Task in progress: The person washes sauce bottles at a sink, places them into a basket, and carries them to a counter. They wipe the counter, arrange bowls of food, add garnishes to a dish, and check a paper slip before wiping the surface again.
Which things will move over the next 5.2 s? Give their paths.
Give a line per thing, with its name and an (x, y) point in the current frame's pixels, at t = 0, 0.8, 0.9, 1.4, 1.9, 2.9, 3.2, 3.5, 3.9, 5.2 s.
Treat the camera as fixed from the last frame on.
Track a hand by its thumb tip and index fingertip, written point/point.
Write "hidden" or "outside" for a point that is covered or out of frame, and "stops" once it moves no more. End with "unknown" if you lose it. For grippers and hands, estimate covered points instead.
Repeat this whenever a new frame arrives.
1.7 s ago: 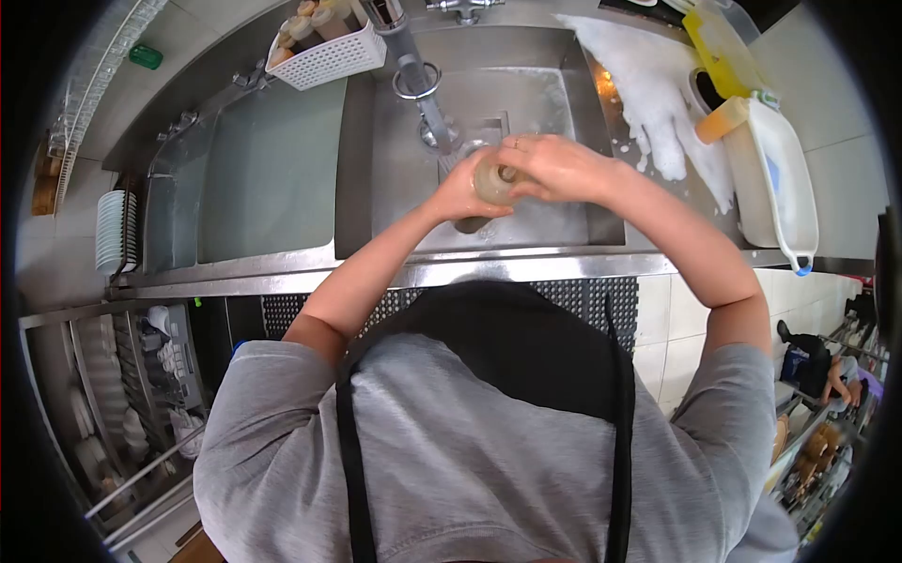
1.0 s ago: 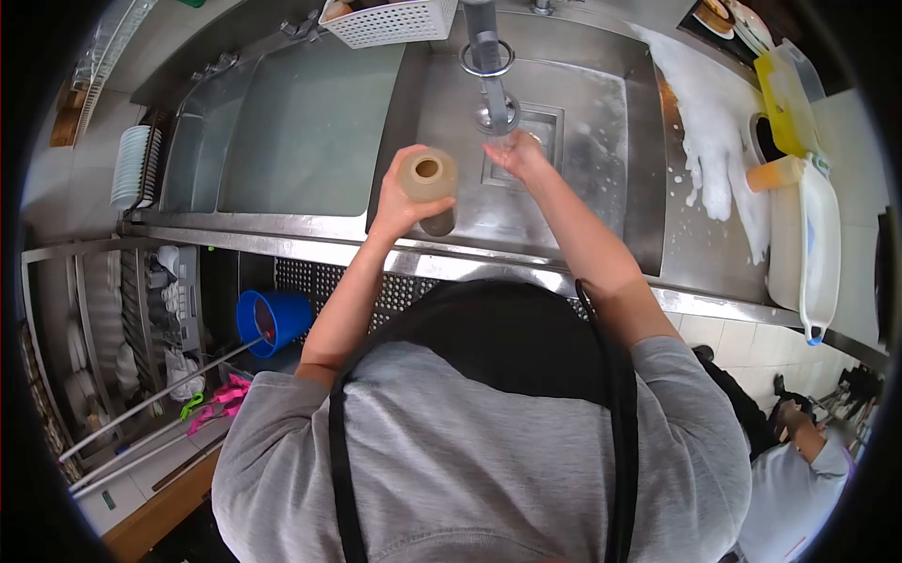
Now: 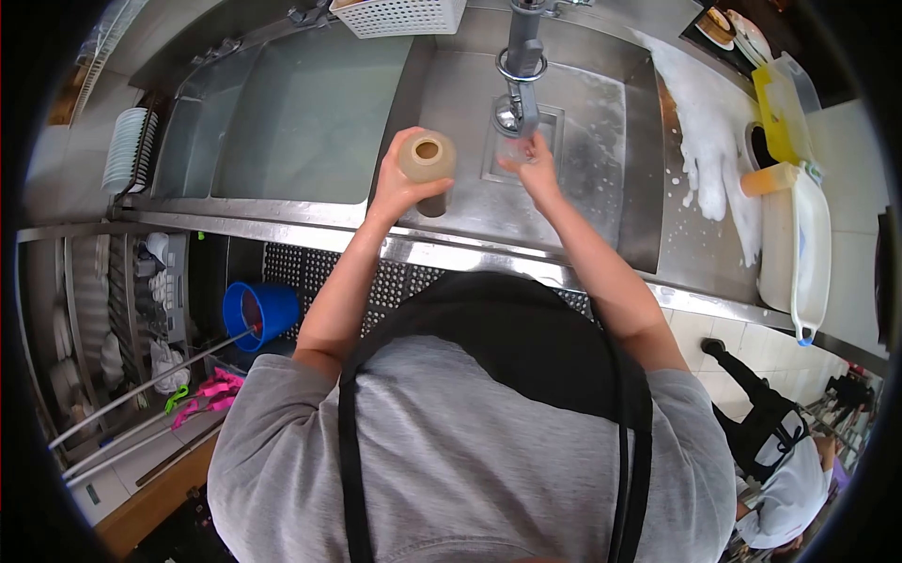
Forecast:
large squeeze bottle of brown sauce: (427, 169) (475, 202) (479, 204) (466, 191) (401, 21) outside stops
small clear nozzle cap: (516, 151) (483, 197) (492, 197) (494, 183) outside hidden hidden hidden hidden hidden
squeeze bottle of yellow-orange sauce: (768, 180) (768, 180) (768, 180) (768, 180) (768, 180) (773, 177) (772, 168) (653, 133) (500, 167) (431, 149)
left hand: (450, 177)/(427, 131) (484, 216)/(480, 173) (486, 218)/(483, 174) (485, 203)/(478, 163) outside outside (458, 73)/(460, 72) (495, 148)/(489, 147) (495, 142)/(499, 137) (447, 149)/(423, 117)
right hand: (502, 158)/(517, 129) (483, 188)/(501, 189) (487, 182)/(509, 188) (483, 191)/(496, 171) (627, 178)/(625, 170) (776, 165)/(800, 181) (776, 156)/(806, 166) (671, 127)/(697, 103) (502, 153)/(518, 124) (610, 25)/(612, 23)

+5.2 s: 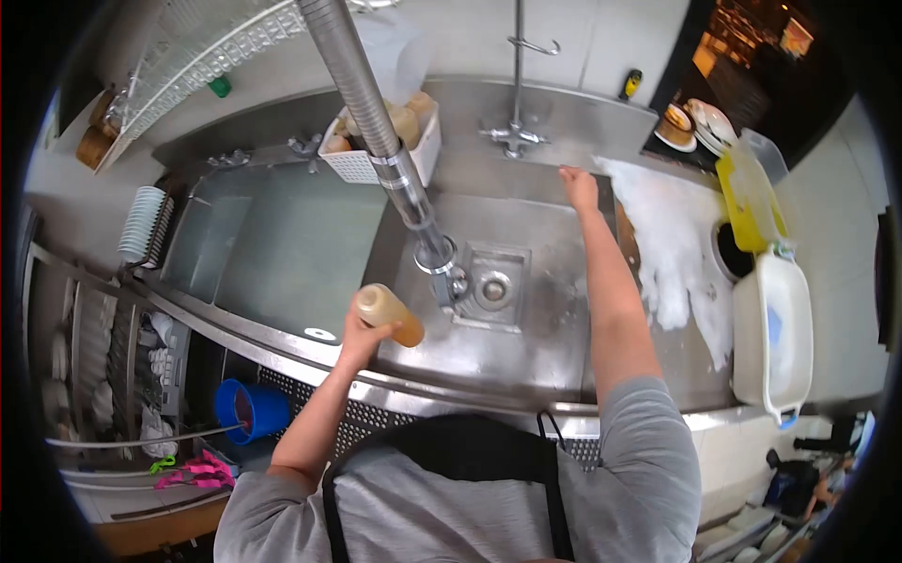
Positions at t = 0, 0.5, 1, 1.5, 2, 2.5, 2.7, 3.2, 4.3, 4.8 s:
large squeeze bottle of brown sauce: (403, 129) (403, 129) (403, 129) (403, 129) (403, 129) (416, 166) (391, 189) (306, 221) (291, 200) (269, 219)
small clear nozzle cap: hidden (396, 112) (396, 112) (396, 112) (396, 112) (414, 148) (383, 167) (251, 209) (236, 201) (220, 220)
squeeze bottle of yellow-orange sauce: (389, 315) (324, 133) (334, 130) (358, 130) (362, 137) (372, 168) (340, 193) (261, 238) (248, 237) hidden
white plastic basket of sauce bottles: (381, 148) (381, 148) (381, 148) (381, 148) (388, 148) (399, 175) (380, 198) (353, 202) (365, 194) (334, 203)
left hand: (398, 320)/(380, 289) (316, 130)/(303, 118) (335, 117)/(311, 120) (371, 134)/(346, 115) (328, 122)/(322, 119) (333, 149)/(331, 146) (313, 168)/(313, 167) (275, 197)/(285, 192) (276, 177)/(290, 170) unknown
right hand: (560, 168)/(563, 164) (547, 117)/(551, 122) (540, 220)/(546, 212) (383, 342)/(392, 326) (424, 134)/(435, 135) (430, 158)/(434, 158) (394, 170)/(400, 169) (278, 180)/(286, 178) (226, 163)/(240, 148) unknown

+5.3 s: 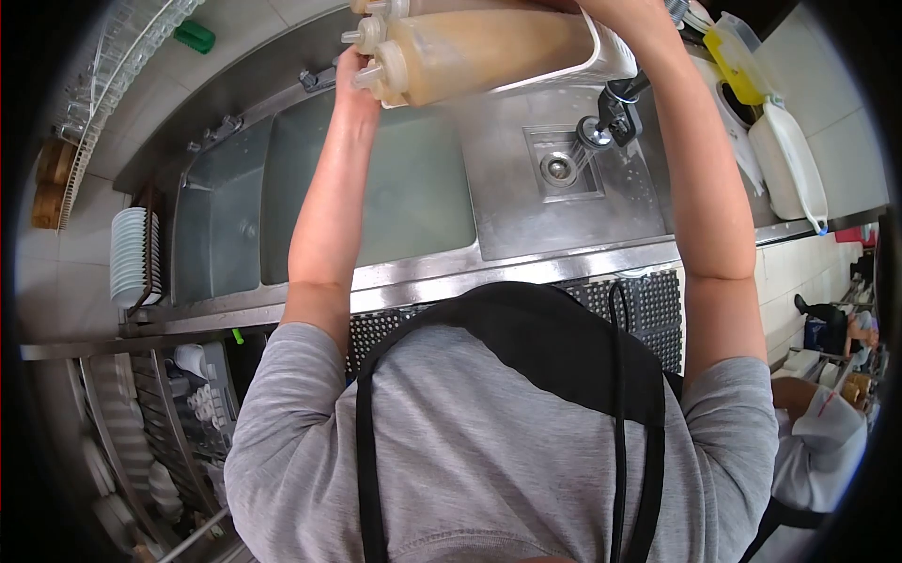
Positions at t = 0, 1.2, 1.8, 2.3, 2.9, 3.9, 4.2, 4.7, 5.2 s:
large squeeze bottle of brown sauce: (472, 56) (512, 83) (676, 291) (758, 426) (804, 394) (853, 345) (859, 337) (867, 303) (873, 282)
small clear nozzle cap: (366, 76) (386, 90) (669, 269) (769, 431) (812, 396) (858, 346) (863, 336) (870, 303) (875, 281)
squeeze bottle of yellow-orange sauce: hidden hidden (633, 263) (757, 403) (810, 364) (853, 325) (859, 319) (866, 288) (872, 270)
white plastic basket of sauce bottles: (493, 45) (569, 46) (675, 254) (766, 388) (812, 364) (854, 322) (860, 317) (866, 285) (872, 269)
right hand: outside outside (740, 270)/(743, 278) (777, 422)/(770, 420) (812, 404)/(809, 404) (856, 352)/(855, 351) (863, 342)/(863, 342) (871, 307)/(870, 307) (877, 284)/(876, 285)

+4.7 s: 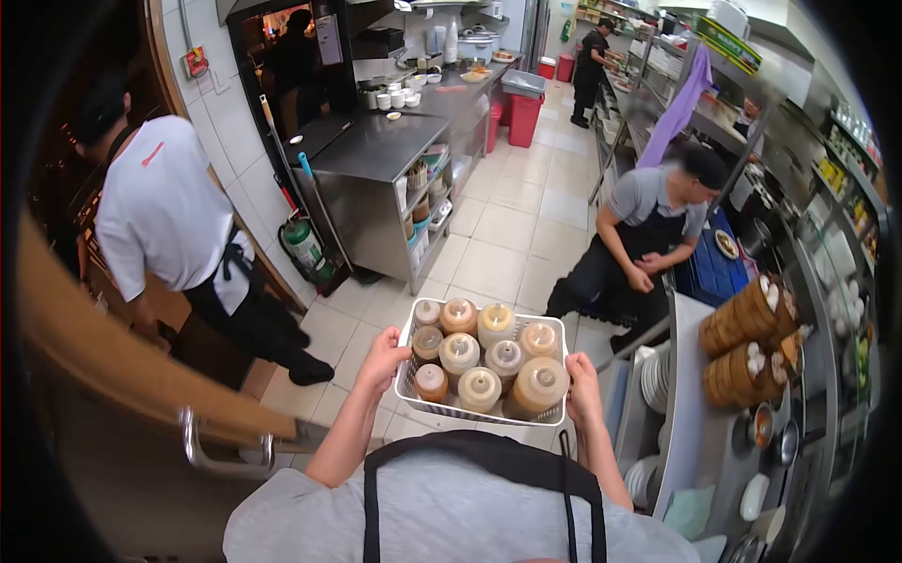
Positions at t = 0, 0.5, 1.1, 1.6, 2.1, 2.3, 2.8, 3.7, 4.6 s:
large squeeze bottle of brown sauce: (537, 388) (542, 223) (522, 137) (534, 107) (533, 81) (534, 71) (498, 45) (458, 51) (454, 57)
small clear nozzle cap: (545, 379) (544, 210) (524, 128) (533, 99) (534, 74) (534, 62) (498, 39) (456, 48) (452, 53)
squeeze bottle of yellow-orange sauce: (479, 390) (502, 229) (496, 136) (515, 104) (515, 82) (518, 73) (489, 49) (454, 55) (451, 61)
white plastic basket of sauce bottles: (482, 363) (504, 217) (499, 134) (517, 105) (515, 81) (516, 72) (485, 50) (450, 59) (447, 65)
left hand: (411, 351)/(406, 340) (453, 208)/(449, 201) (465, 121)/(463, 117) (491, 95)/(490, 92) (494, 71)/(493, 69) (496, 64)/(494, 63) (471, 47)/(468, 47) (445, 53)/(443, 52) (441, 62)/(439, 62)
right hand: (571, 353)/(567, 363) (560, 194)/(562, 198) (538, 121)/(539, 124) (546, 94)/(548, 96) (539, 72)/(539, 74) (537, 62)/(537, 63) (498, 38)/(498, 39) (454, 50)/(455, 51) (450, 51)/(450, 53)

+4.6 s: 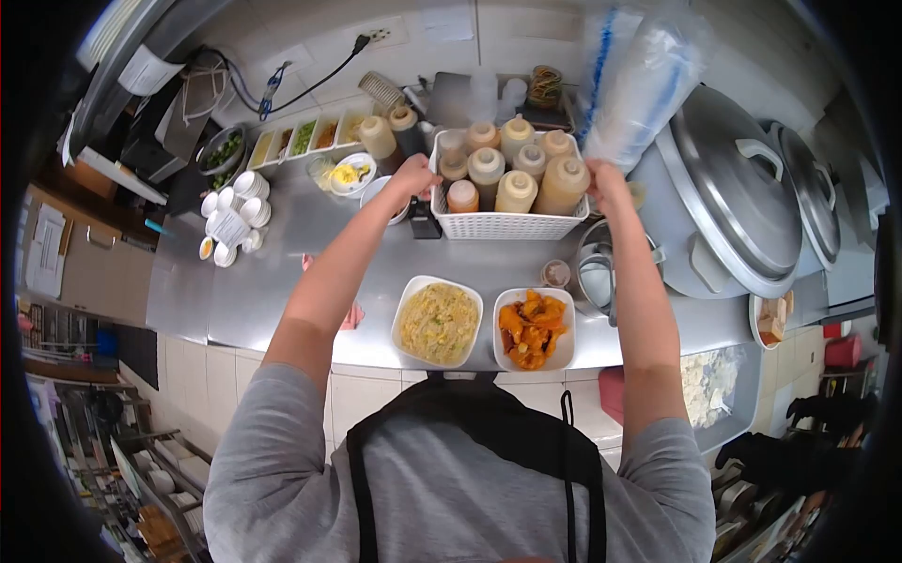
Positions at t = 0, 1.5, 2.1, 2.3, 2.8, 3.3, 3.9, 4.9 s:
pink cloth: (347, 312) (269, 302) (298, 224) (303, 195) (354, 256) (269, 329) (521, 374) (373, 351)
white bowl of fried rice: (437, 322) (437, 322) (437, 322) (437, 322) (437, 322) (437, 322) (437, 322) (363, 311)
left hand: (442, 175)/(433, 169) (280, 446)/(282, 450) (260, 417)/(260, 422) (249, 411)/(249, 415) (237, 405)/(238, 404) (248, 370)/(251, 367) (405, 290)/(413, 276) (326, 329)/(340, 303)
right hand: (588, 152)/(581, 157) (249, 341)/(238, 302) (271, 245)/(265, 218) (274, 205)/(277, 182) (308, 268)/(316, 251) (252, 359)/(235, 327) (482, 393)/(495, 377) (365, 320)/(355, 301)

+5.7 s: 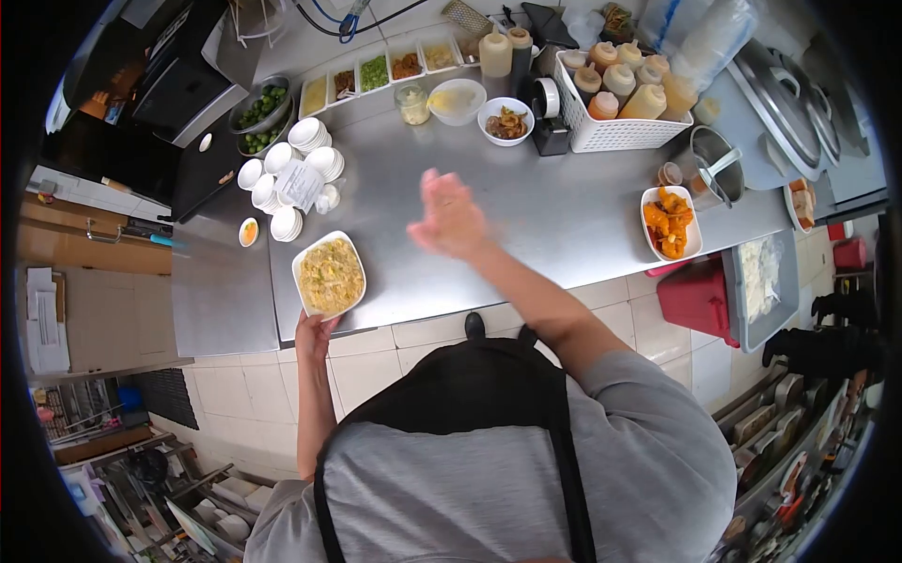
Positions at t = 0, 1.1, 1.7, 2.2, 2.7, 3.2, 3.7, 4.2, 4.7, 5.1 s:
pink cloth: (443, 200) (707, 283) (679, 265) (586, 173) (546, 242) (509, 181) (471, 185) (507, 186) stops
white bowl of fried rice: (330, 276) (325, 255) stops
white bowl of orange glazed food: (669, 222) (669, 222) (672, 217) (536, 208) (443, 213) (391, 230) (417, 220) (399, 219) stops
left hand: (321, 312)/(318, 294) (648, 192)/(641, 186) (654, 225)/(654, 212) (503, 233)/(503, 207) (403, 244)/(411, 223) (358, 264)/(361, 239) (391, 253)/(394, 236) (383, 266)/(381, 254) (396, 405)/(394, 406) (396, 414)/(396, 415)
right hand: (424, 220)/(437, 179) (724, 273)/(719, 266) (700, 221)/(683, 206) (608, 175)/(584, 163) (563, 219)/(545, 219) (489, 195)/(499, 167) (456, 202)/(454, 178) (421, 75)/(423, 65) (405, 49)/(407, 51) (419, 49)/(422, 47)

